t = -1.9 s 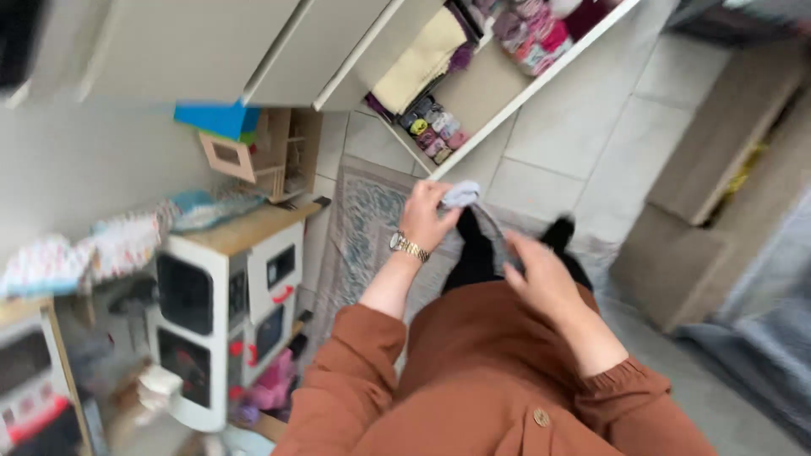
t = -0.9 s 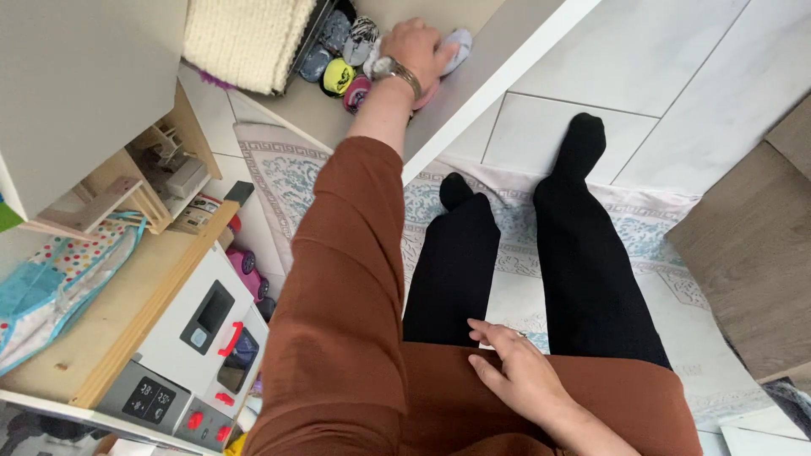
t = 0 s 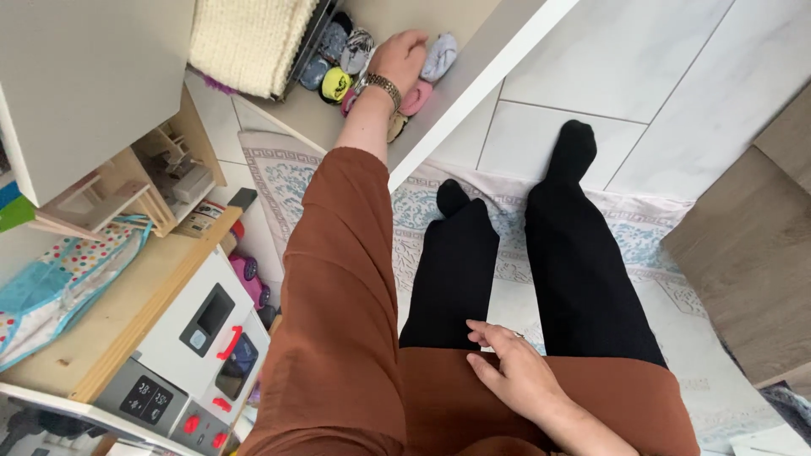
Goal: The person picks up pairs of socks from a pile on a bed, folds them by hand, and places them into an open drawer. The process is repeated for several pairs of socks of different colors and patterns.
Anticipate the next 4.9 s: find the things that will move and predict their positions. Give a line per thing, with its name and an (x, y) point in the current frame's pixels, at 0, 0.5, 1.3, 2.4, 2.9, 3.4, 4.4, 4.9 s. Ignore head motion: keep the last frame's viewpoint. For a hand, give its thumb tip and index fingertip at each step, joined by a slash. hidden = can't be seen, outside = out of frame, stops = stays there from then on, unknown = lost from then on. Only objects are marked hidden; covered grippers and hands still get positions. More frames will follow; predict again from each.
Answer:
left hand: (419, 44)/(423, 35) (390, 109)/(366, 86) (404, 398)/(385, 355) unknown
right hand: (471, 358)/(470, 319) (479, 349)/(480, 315) outside outside outside outside unknown

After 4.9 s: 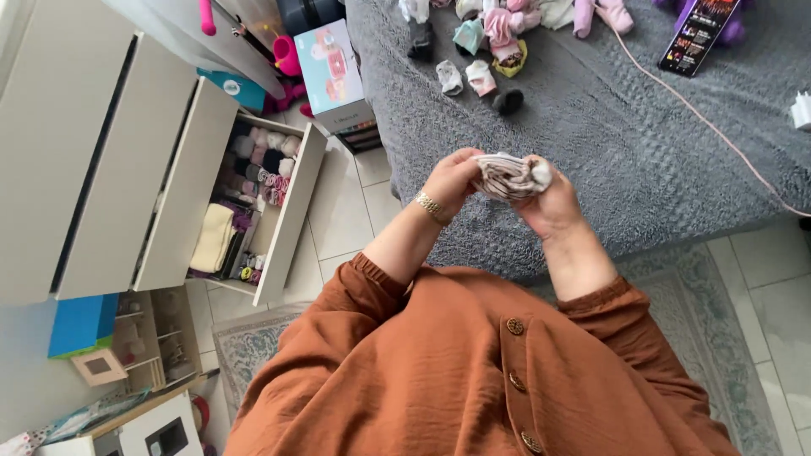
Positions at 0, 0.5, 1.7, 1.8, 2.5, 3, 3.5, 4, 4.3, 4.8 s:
white striped sock: (507, 176) (504, 159) (514, 150) (513, 152) (511, 176) (515, 175) (518, 193) (516, 195) (534, 188) (568, 185)
white striped sock: (517, 176) (545, 161) (526, 233) (525, 227) (537, 232) (539, 237) (537, 241) (547, 238) (567, 225) (584, 223)
left hand: (480, 160)/(484, 160) (487, 157)/(499, 135) (494, 147)/(499, 126) (494, 151)/(497, 128) (501, 138)/(507, 137) (509, 143)/(517, 148) (539, 176)/(530, 160) (533, 173)/(532, 155) (501, 197)/(492, 191) (497, 175)/(488, 167)
right hand: (536, 158)/(524, 163) (581, 145)/(531, 143) (540, 170)/(520, 180) (550, 161)/(538, 165) (533, 187)/(532, 179) (533, 188)/(532, 183) (538, 181)/(537, 173) (549, 173)/(546, 174) (598, 159)/(597, 160) (612, 168)/(614, 169)

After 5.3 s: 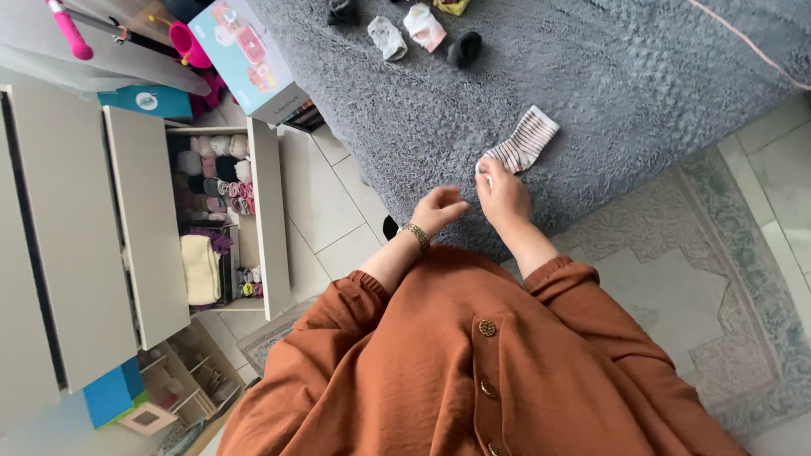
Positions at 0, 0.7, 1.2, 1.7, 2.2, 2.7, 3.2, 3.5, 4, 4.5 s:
white striped sock: (522, 142) (524, 130) (524, 130) (524, 130) (524, 130) (524, 130) (524, 130) (512, 136) (496, 148) (497, 153)
white striped sock: (520, 191) (478, 187) (484, 185) (491, 180) (586, 150) (525, 134) (517, 140) (508, 145) (494, 157) (493, 161)
left hand: (460, 203)/(456, 195) (472, 184)/(478, 180) (463, 167)/(469, 165) (445, 189)/(444, 178) (478, 189)/(465, 185) (476, 176)/(471, 181) (474, 179)/(475, 183) (468, 173)/(467, 178) (472, 182)/(470, 179) (467, 186)/(463, 189)
right hand: (476, 177)/(480, 167) (513, 165)/(505, 143) (525, 145)/(520, 142) (560, 137)/(556, 141) (592, 143)/(602, 137) (488, 157)/(491, 150) (482, 167)/(481, 157) (479, 179)/(475, 173) (494, 143)/(516, 106) (498, 140)/(521, 105)

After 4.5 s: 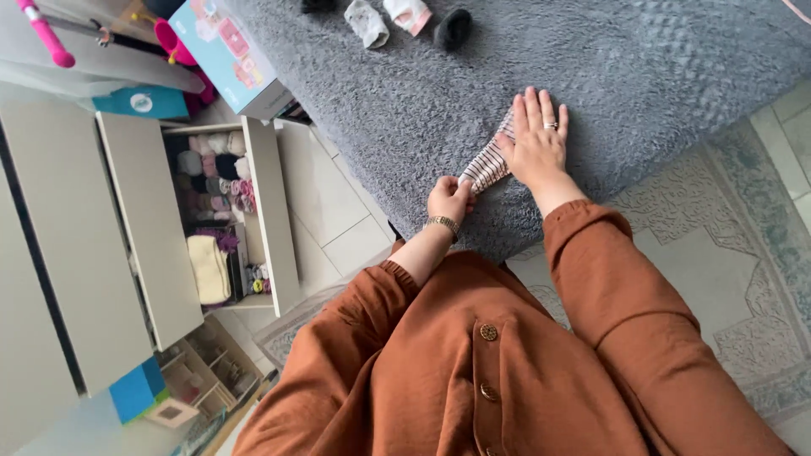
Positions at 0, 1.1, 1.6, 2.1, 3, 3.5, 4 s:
white striped sock: (494, 157) (525, 160) (519, 161) (519, 157) stops
white striped sock: (494, 157) (516, 160) stops
left hand: (468, 182)/(465, 185) (492, 193)/(495, 187) (495, 193)/(490, 193) (492, 198)/(499, 188) (493, 185)/(503, 175) (500, 180)/(502, 172) (498, 176)/(500, 163)
right hand: (498, 137)/(522, 96) (514, 191)/(516, 188) (506, 190)/(513, 195) (511, 185)/(515, 190) (511, 176)/(520, 170) (513, 183)/(519, 176) (510, 174)/(523, 169)

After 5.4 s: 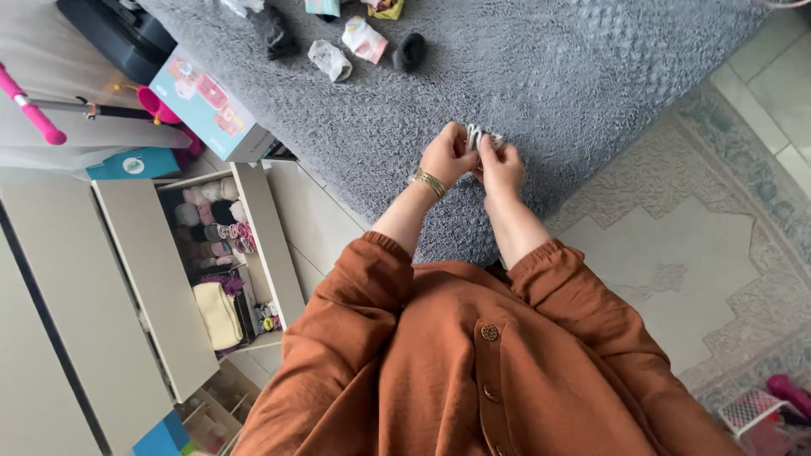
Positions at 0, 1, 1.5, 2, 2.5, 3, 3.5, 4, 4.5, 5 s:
white striped sock: (482, 139) (413, 184) (372, 246) (292, 364) (240, 441) (173, 440) (177, 376) (218, 279) (231, 277) (233, 281)
white striped sock: (482, 139) (413, 184) (372, 246) (292, 364) (240, 441) (173, 440) (177, 376) (218, 279) (231, 277) (233, 281)
left hand: (478, 155)/(468, 141) (386, 174)/(387, 172) (340, 235)/(346, 233) (261, 366)/(266, 359) (210, 444)/(217, 437) outside (175, 377)/(166, 378) (223, 280)/(212, 280) (231, 284)/(228, 280) (221, 280)/(230, 282)
right hand: (486, 137)/(485, 144) (426, 172)/(425, 166) (371, 230)/(364, 235) (278, 364)/(271, 368) outside (170, 429)/(170, 432) (229, 360)/(231, 358) (264, 357)/(267, 357) (256, 358)/(258, 358) (256, 359)/(259, 360)

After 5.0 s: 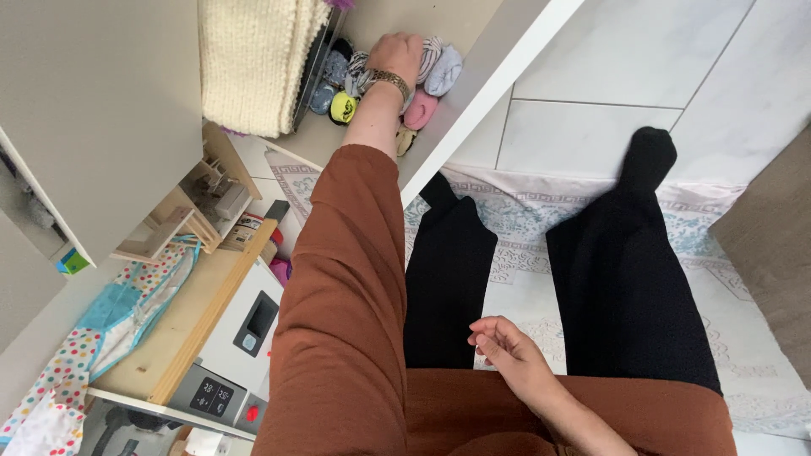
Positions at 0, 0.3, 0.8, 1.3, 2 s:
white striped sock: (428, 57) (436, 74) hidden hidden hidden
white striped sock: (428, 57) (436, 74) hidden hidden hidden
left hand: (411, 34)/(412, 48) (380, 78)/(365, 64) (400, 345)/(397, 337) outside/(604, 440) unknown
right hand: (482, 340)/(471, 332) (495, 347)/(487, 339) (577, 400)/(569, 385) outside outside

